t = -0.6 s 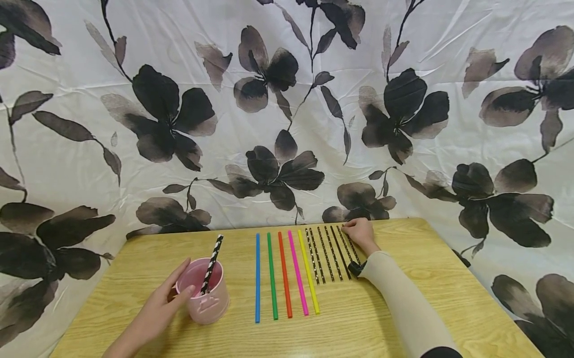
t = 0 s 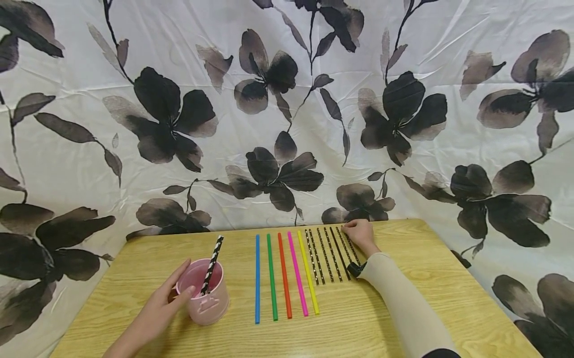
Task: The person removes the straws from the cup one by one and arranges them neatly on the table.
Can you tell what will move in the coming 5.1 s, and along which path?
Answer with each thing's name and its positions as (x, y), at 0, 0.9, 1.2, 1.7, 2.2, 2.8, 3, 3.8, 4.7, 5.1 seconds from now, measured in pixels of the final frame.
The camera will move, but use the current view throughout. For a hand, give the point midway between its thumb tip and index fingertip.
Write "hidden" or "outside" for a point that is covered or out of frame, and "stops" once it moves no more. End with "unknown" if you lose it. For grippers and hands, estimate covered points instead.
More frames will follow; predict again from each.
black patterned paper straw: (213, 266) (213, 266) (213, 266) (213, 266) (208, 263) (210, 262) (218, 257) (311, 229) (365, 244) (365, 246)
right hand: (334, 227) (268, 235) (233, 245) (211, 248) (204, 249) (204, 250) (215, 240) (301, 200) (344, 220) (346, 225)

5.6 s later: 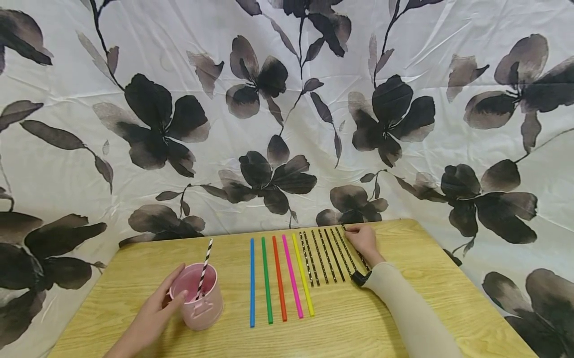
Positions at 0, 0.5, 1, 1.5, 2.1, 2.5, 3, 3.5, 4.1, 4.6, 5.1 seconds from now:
right hand: (336, 229) (336, 231) (336, 231) (336, 232) (337, 233) (338, 233) (338, 230) (307, 223) (233, 244) (203, 251) (197, 257)

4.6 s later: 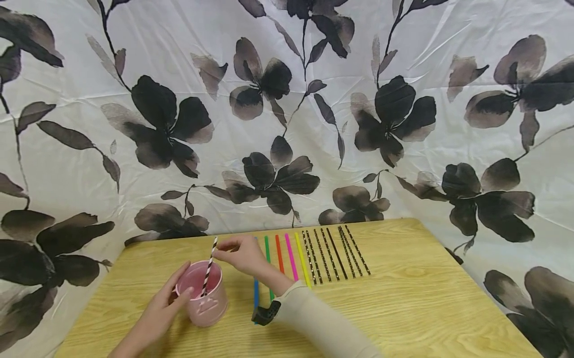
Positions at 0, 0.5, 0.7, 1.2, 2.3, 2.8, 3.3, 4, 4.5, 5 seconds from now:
black and white striped straw: (209, 266) (209, 267) (207, 267) (220, 251) (331, 231) (359, 240) (365, 244) (367, 249) stops
right hand: (208, 250) (201, 256) (200, 259) (218, 230) (318, 206) (342, 219) (347, 226) (348, 232) stops

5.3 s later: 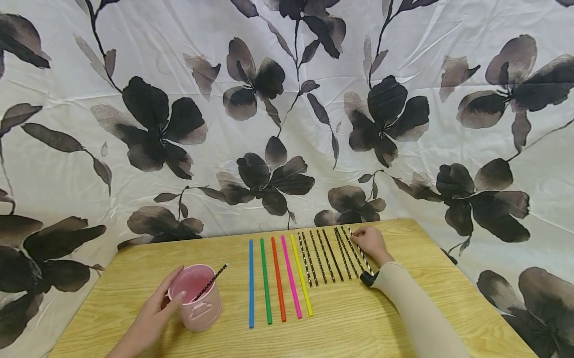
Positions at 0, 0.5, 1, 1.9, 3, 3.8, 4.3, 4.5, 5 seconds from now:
black dotted paper straw: (210, 283) (210, 283) (210, 283) (210, 283) (212, 283) (226, 264) (295, 239) (314, 228) (356, 238)
right hand: (343, 235) (343, 235) (343, 230) (266, 239) (213, 276) (233, 243) (292, 201) (311, 195) (337, 201)

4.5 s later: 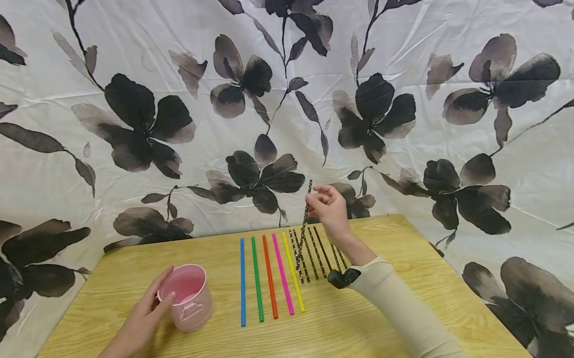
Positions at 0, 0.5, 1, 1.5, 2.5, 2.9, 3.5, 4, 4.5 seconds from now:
black dotted paper straw: (304, 226) (346, 235) (356, 235) (359, 241) (357, 245) stops
right hand: (300, 193) (327, 198) (337, 210) (340, 220) (338, 226) stops

